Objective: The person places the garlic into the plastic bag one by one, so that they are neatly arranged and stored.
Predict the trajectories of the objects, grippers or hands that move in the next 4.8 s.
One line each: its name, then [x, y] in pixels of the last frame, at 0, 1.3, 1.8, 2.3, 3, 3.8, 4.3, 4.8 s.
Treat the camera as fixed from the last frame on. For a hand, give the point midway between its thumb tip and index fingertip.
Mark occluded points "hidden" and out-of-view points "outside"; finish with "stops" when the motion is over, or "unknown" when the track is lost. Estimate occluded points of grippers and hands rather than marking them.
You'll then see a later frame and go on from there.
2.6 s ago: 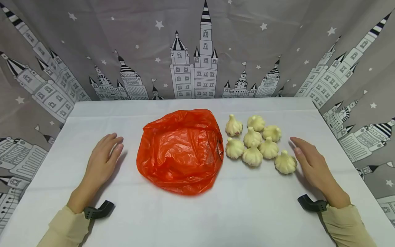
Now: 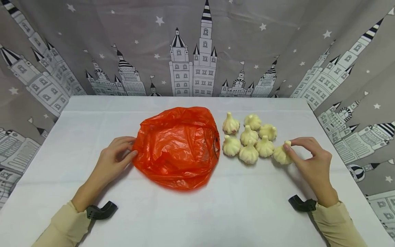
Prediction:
white garlic bulb: [283, 154] [270, 130] [259, 131] [241, 128] [213, 129] [173, 132] [158, 133] [155, 141]
right hand: [280, 144] [267, 117] [254, 118] [234, 116] [202, 120] [159, 123] [144, 124] [140, 131]

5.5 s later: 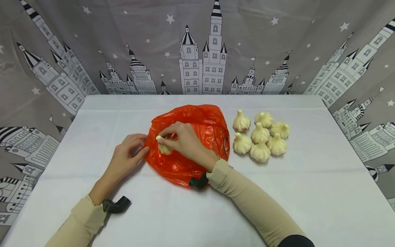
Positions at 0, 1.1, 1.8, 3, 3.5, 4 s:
right hand: [151, 139] [161, 132] [187, 131] [264, 119] [270, 121] [269, 132]

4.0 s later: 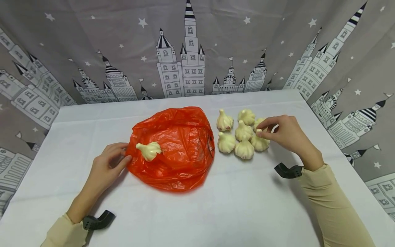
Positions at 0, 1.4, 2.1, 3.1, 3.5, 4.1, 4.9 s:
white garlic bulb: [260, 141] [264, 128] [249, 124] [208, 120] [190, 117] [164, 120] [152, 133]
right hand: [249, 131] [258, 120] [243, 115] [197, 110] [179, 107] [151, 112] [137, 125]

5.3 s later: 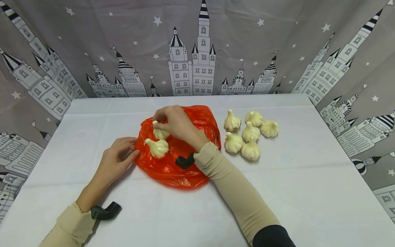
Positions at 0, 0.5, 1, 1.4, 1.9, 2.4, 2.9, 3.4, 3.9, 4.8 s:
right hand: [147, 125] [146, 124] [148, 121] [151, 121] [164, 123] [178, 124] [197, 125] [220, 125] [247, 124] [244, 141]

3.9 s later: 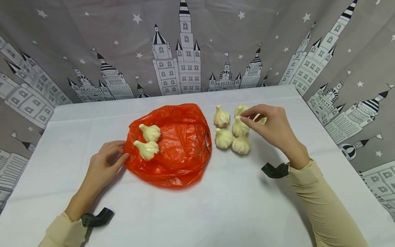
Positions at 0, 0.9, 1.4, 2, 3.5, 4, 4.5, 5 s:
white garlic bulb: [241, 145] [241, 145] [244, 139] [243, 135] [194, 141] [177, 149] [169, 156] [166, 157]
right hand: [234, 118] [232, 136] [238, 128] [236, 124] [186, 132] [165, 141] [155, 150] [148, 150]

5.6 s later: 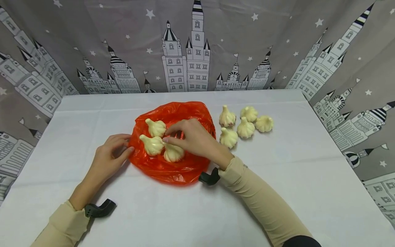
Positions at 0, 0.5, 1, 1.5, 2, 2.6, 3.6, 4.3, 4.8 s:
white garlic bulb: [228, 138] [228, 138] [228, 138] [228, 138] [228, 138] [228, 142] [232, 138] [222, 133] [205, 130]
right hand: [157, 140] [165, 135] [179, 131] [202, 125] [217, 123] [215, 129] [218, 126] [210, 123] [194, 119]

